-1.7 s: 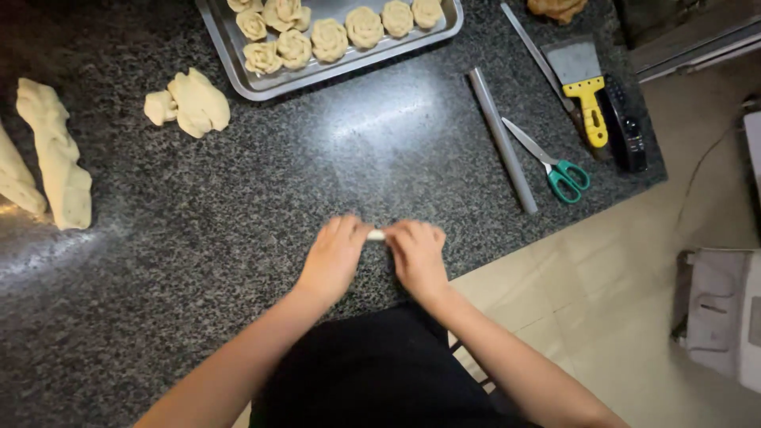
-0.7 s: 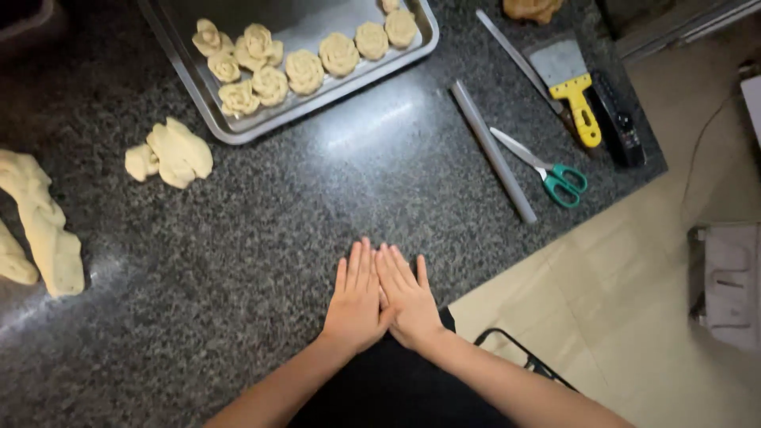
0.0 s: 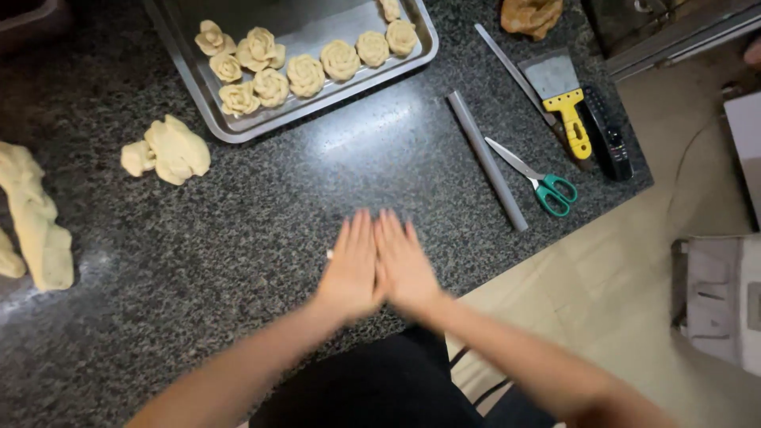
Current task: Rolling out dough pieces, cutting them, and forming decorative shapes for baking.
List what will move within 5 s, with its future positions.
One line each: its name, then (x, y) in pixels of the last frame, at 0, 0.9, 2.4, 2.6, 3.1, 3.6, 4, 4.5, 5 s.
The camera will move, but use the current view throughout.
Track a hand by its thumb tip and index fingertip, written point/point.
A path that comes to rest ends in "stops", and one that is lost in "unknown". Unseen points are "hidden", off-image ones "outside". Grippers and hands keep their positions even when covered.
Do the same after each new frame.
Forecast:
thin dough rope: (371, 252) (369, 248) (381, 213) (379, 221) (374, 242) (372, 267) (373, 226) (371, 272) (376, 241)
left hand: (384, 259)/(369, 213) (374, 254)/(362, 214) (371, 174)/(332, 131) (374, 191)/(348, 142) (375, 228)/(347, 187) (373, 275)/(372, 234) (372, 200)/(365, 163) (369, 292)/(355, 251) (362, 216)/(335, 176)
right hand: (377, 257)/(379, 218) (370, 250)/(382, 213) (404, 165)/(455, 143) (392, 184)/(438, 152) (388, 220)/(422, 189) (382, 272)/(381, 237) (381, 196)/(392, 162) (388, 279)/(391, 246) (397, 215)/(418, 181)

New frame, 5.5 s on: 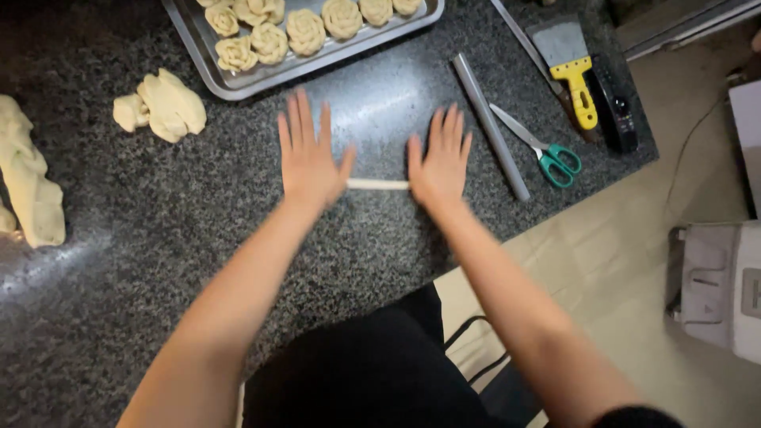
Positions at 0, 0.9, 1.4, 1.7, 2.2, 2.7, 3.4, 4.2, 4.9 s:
thin dough rope: (375, 184) (364, 246) (413, 249) (388, 227) (363, 196) (370, 191) (377, 187) (375, 226) (376, 222)
left hand: (353, 150)/(322, 107) (396, 258)/(399, 232) (430, 247)/(426, 236) (375, 220)/(379, 201) (311, 201)/(319, 190) (370, 137)/(359, 106) (369, 146)/(336, 100) (359, 212)/(346, 167) (354, 224)/(347, 180)
right hand: (412, 144)/(440, 115) (454, 224)/(465, 202) (448, 234)/(446, 208) (392, 256)/(390, 236) (409, 205)/(411, 192) (386, 128)/(400, 99) (397, 143)/(429, 109) (398, 218)/(411, 181) (410, 214)/(424, 180)

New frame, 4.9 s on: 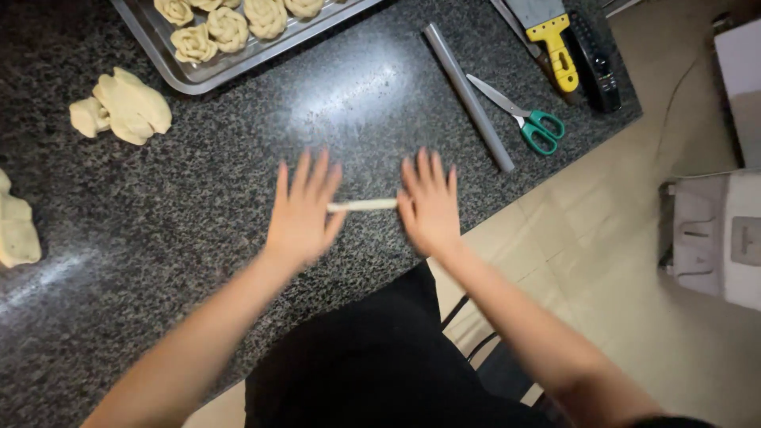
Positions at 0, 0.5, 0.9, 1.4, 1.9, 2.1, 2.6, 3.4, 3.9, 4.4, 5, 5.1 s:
thin dough rope: (365, 204) (360, 184) (359, 226) (364, 214) (359, 200) (359, 208) (355, 219) (348, 181) (349, 175) (350, 203) (350, 223) (347, 206)
left hand: (343, 208)/(333, 163) (338, 151)/(321, 111) (346, 249)/(349, 209) (352, 229)/(359, 190) (348, 200)/(346, 163) (348, 221)/(360, 187) (325, 241)/(330, 206) (290, 190)/(288, 177) (323, 100)/(312, 77) (340, 188)/(320, 148) (316, 207)/(295, 168) (311, 171)/(284, 130)
right hand: (400, 194)/(411, 159) (391, 156)/(400, 123) (387, 239)/(382, 204) (381, 222)/(375, 186) (375, 212)/(369, 171) (379, 219)/(363, 183) (391, 241)/(383, 206) (415, 183)/(419, 175) (387, 98)/(394, 72) (360, 182)/(390, 144) (382, 211)/(410, 171) (380, 181)/(416, 141)

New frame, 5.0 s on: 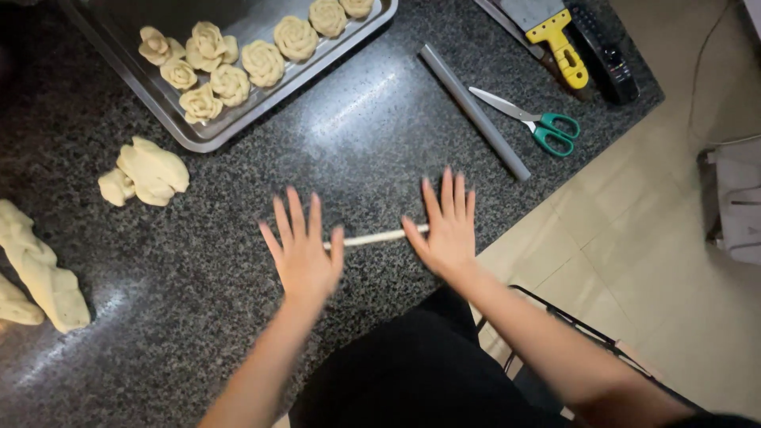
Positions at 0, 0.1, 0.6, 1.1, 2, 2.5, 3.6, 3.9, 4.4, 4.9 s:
thin dough rope: (375, 238) (370, 221) (377, 228) (375, 194) (383, 241) (405, 231) (375, 214) (380, 225) (383, 223) (388, 205)
left hand: (340, 227)/(313, 193) (329, 194)/(297, 158) (330, 221)/(305, 186) (309, 167)/(271, 132) (432, 237)/(427, 211) (393, 225)/(397, 212) (377, 186)/(358, 154) (387, 210)/(363, 173) (380, 223)/(349, 188) (344, 187)/(315, 155)
right hand: (405, 221)/(427, 177) (398, 192)/(428, 146) (422, 209)/(439, 168) (431, 144)/(452, 109) (454, 218)/(456, 211) (403, 254)/(396, 237) (380, 177)/(385, 141) (394, 203)/(413, 161) (411, 214)/(424, 173) (436, 167)/(450, 130)

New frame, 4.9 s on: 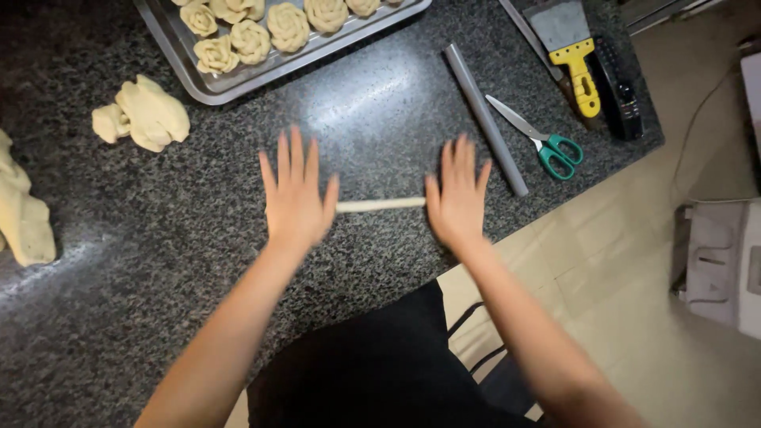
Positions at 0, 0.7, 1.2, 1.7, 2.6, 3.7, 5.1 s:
thin dough rope: (377, 204) (373, 212) (366, 235) (404, 197) (361, 177) (354, 191) (369, 203)
left hand: (336, 178)/(313, 138) (315, 207)/(297, 169) (292, 250)/(286, 244) (308, 221)/(305, 209) (302, 175)/(302, 166) (282, 201)/(276, 181) (315, 177)/(289, 137)
right hand: (432, 176)/(453, 142) (437, 203)/(453, 169) (445, 230)/(448, 224) (497, 176)/(501, 180) (410, 211)/(412, 197) (437, 185)/(432, 175) (420, 179)/(444, 147)

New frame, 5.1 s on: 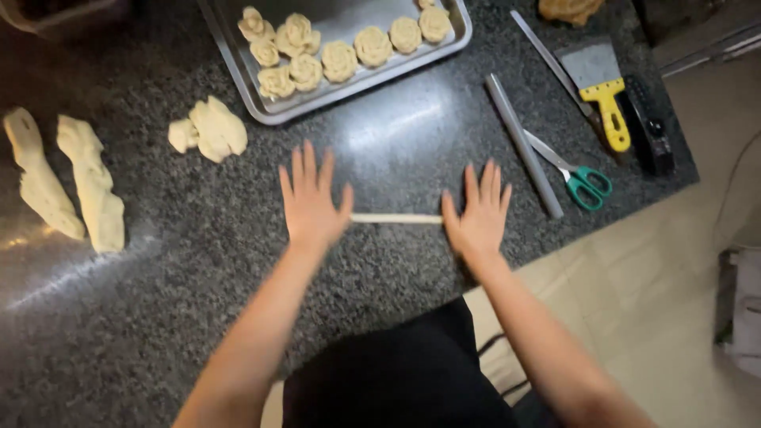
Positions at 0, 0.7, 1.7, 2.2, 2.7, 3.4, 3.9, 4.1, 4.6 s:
thin dough rope: (396, 219) (389, 210) (390, 219) (412, 227) (405, 166) (389, 160) stops
small dough lump: (182, 136) (182, 136) (182, 136) (182, 136) (182, 136) (182, 136) (195, 130) (206, 164) (378, 239)
left hand: (349, 191)/(328, 154) (315, 176)/(319, 169) (324, 222)/(321, 210) (363, 263)/(355, 258) (350, 221)/(346, 219) (251, 183)/(248, 174) (204, 139)/(188, 121) (224, 170)/(211, 164) (375, 252)/(372, 225)
right hand: (446, 197)/(470, 167) (470, 194)/(474, 173) (463, 215)/(470, 194) (481, 217)/(481, 210) (485, 136)/(482, 131) (460, 209)/(474, 181) (446, 214)/(462, 186) (444, 214)/(461, 186) (446, 223)/(461, 197)

